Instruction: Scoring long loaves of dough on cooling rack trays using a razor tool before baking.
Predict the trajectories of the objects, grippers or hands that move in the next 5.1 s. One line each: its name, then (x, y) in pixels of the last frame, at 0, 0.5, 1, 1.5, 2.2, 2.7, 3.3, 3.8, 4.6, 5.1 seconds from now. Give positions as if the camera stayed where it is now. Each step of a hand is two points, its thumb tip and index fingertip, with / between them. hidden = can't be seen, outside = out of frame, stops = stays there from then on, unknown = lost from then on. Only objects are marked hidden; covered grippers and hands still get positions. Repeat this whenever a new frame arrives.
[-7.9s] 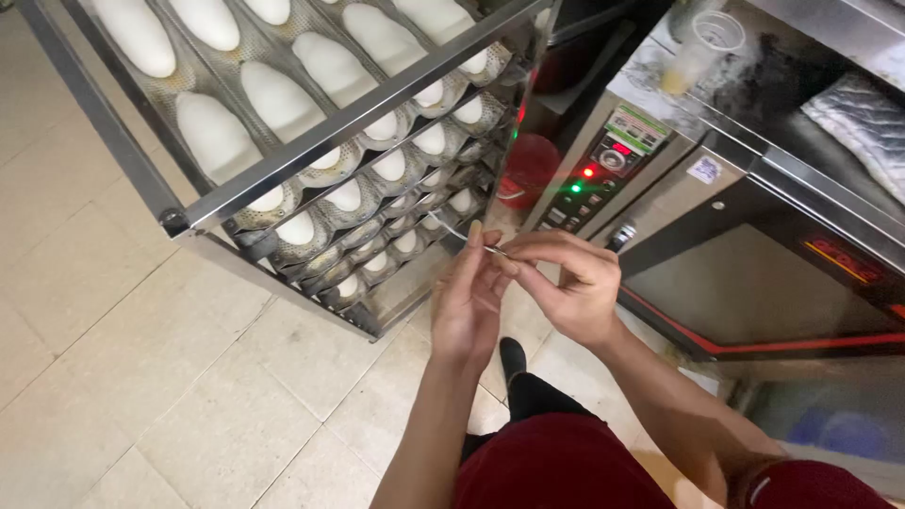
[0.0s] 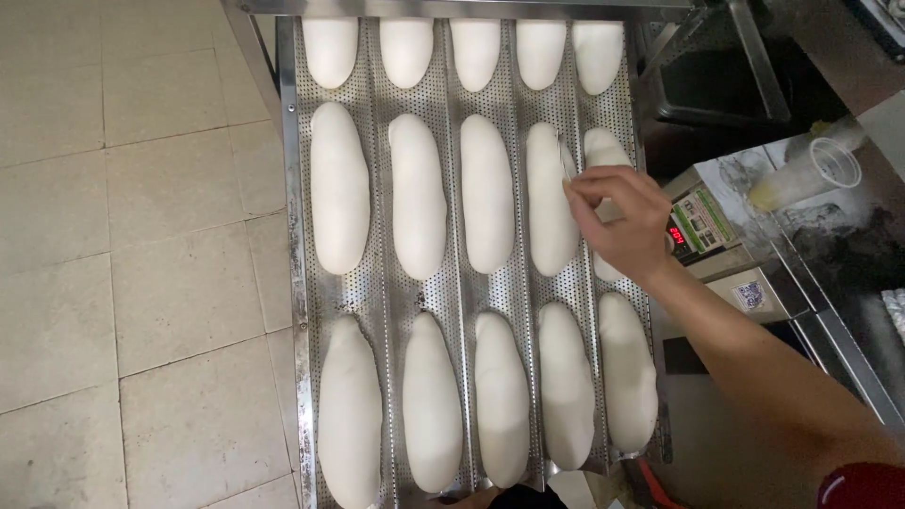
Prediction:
thin razor scoring tool: (567, 167) (630, 186) (621, 323) (328, 264) (396, 265) (478, 334) (550, 381) (567, 339) (639, 403) (646, 288)
perforated metal tray of dough loaves: hidden hidden hidden (415, 145) (395, 161) (409, 152) (448, 156) (475, 166) (503, 141) (479, 10)
right hand: (570, 195)/(579, 197) (634, 210)/(643, 208) (622, 353)/(630, 352) (348, 288)/(355, 290) (411, 288)/(420, 294) (493, 369)/(499, 380) (559, 400)/(564, 403) (576, 375)/(583, 376) (649, 423)/(652, 420) (666, 321)/(681, 314)

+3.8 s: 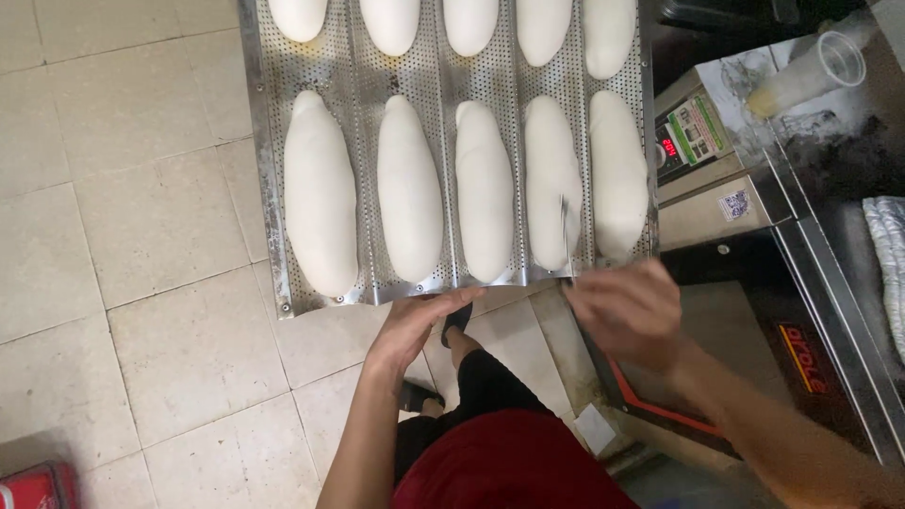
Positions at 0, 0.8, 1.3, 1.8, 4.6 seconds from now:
thin razor scoring tool: (568, 252) (640, 316) (655, 195) (606, 126) (394, 76)
perforated metal tray of dough loaves: (467, 35) (500, 7) outside outside outside
left hand: (462, 296)/(470, 287) (455, 295)/(467, 291) (452, 152)/(464, 158) outside unknown
right hand: (577, 289)/(584, 289) (649, 335)/(653, 332) (674, 230)/(692, 220) (627, 151)/(638, 141) (412, 115)/(418, 118)

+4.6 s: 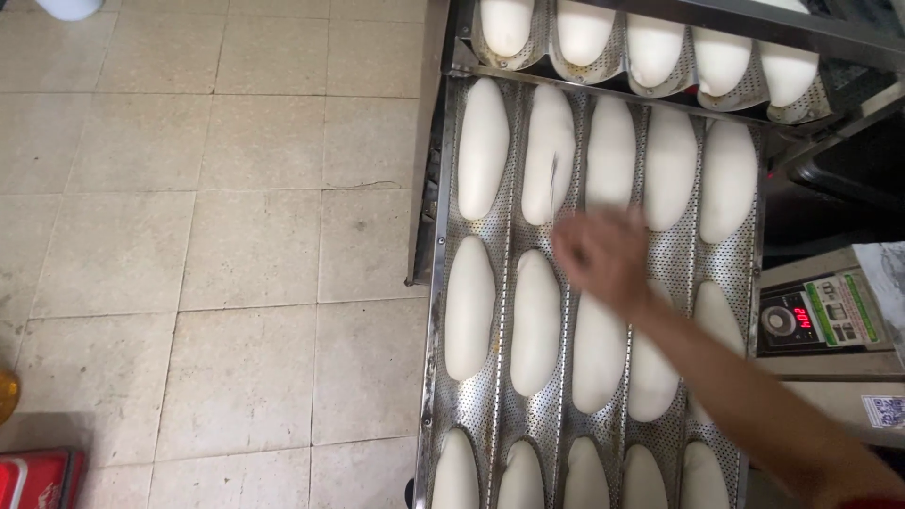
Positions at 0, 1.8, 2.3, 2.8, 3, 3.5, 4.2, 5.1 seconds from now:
thin razor scoring tool: (552, 195) (769, 167) (676, 264) (489, 177) (491, 278) (551, 207) (611, 269) (725, 307)
perforated metal tray of dough loaves: hidden hidden hidden (609, 236) (612, 237) (605, 238) (594, 239) (561, 247)
right hand: (557, 234)/(564, 239) (763, 196)/(776, 202) (675, 279)/(688, 286) (493, 204)/(502, 206) (505, 308)/(509, 305) (554, 246)/(564, 254) (616, 313)/(624, 321) (732, 341)/(743, 352)

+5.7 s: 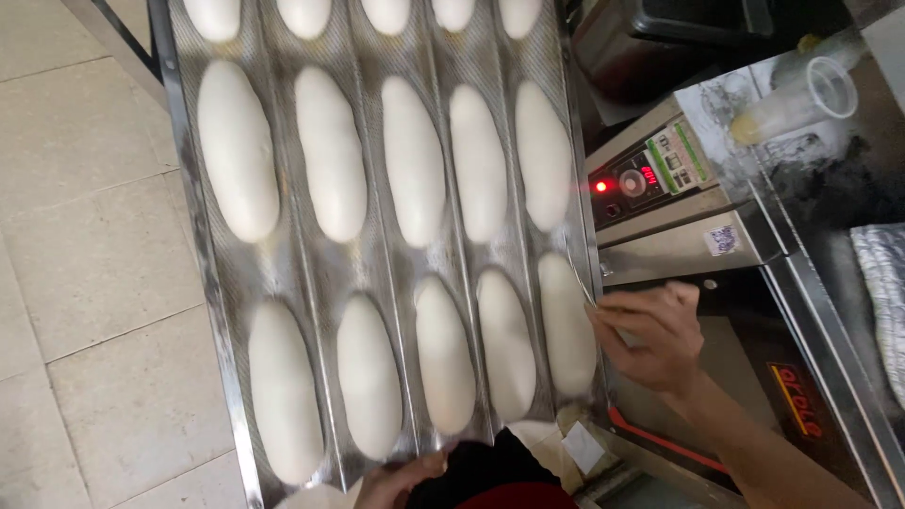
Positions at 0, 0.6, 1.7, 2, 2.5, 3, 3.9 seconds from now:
thin razor scoring tool: (581, 283) (262, 254) (437, 297) (425, 226) (506, 216) (576, 288) (659, 302)
perforated metal tray of dough loaves: (410, 167) (388, 102) (377, 101) (388, 107) (393, 101) (401, 113) (395, 60)
left hand: (436, 457)/(442, 441) (438, 337)/(451, 323) (435, 351)/(441, 318) (421, 339)/(430, 315) (417, 336)/(432, 327) (414, 339)/(426, 329) (418, 308)/(412, 293)
right hand: (588, 316)/(598, 322) (284, 283)/(294, 282) (463, 322)/(465, 327) (442, 254)/(455, 260) (519, 242)/(530, 249) (586, 313)/(599, 325) (678, 339)/(695, 343)

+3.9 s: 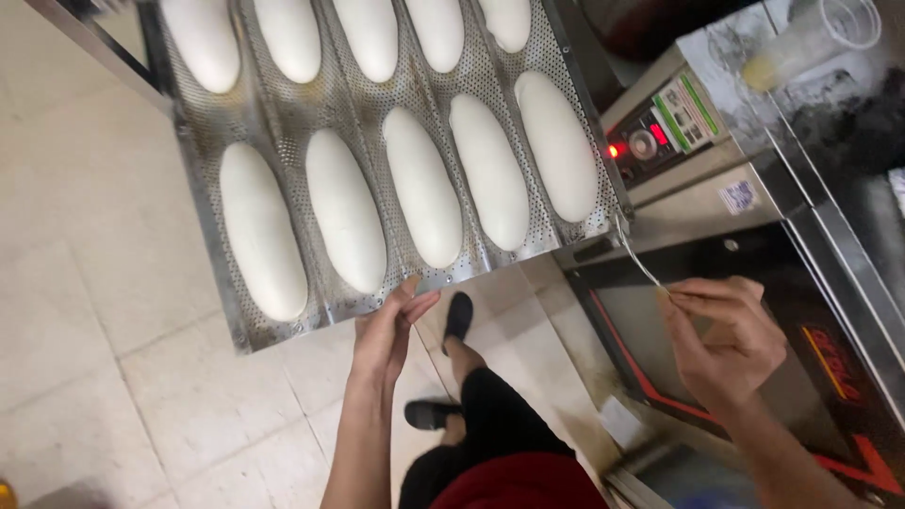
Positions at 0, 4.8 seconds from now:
thin razor scoring tool: (641, 263) (477, 145)
perforated metal tray of dough loaves: (371, 42) outside
right hand: (661, 300)/(676, 301) (487, 164)/(488, 164)

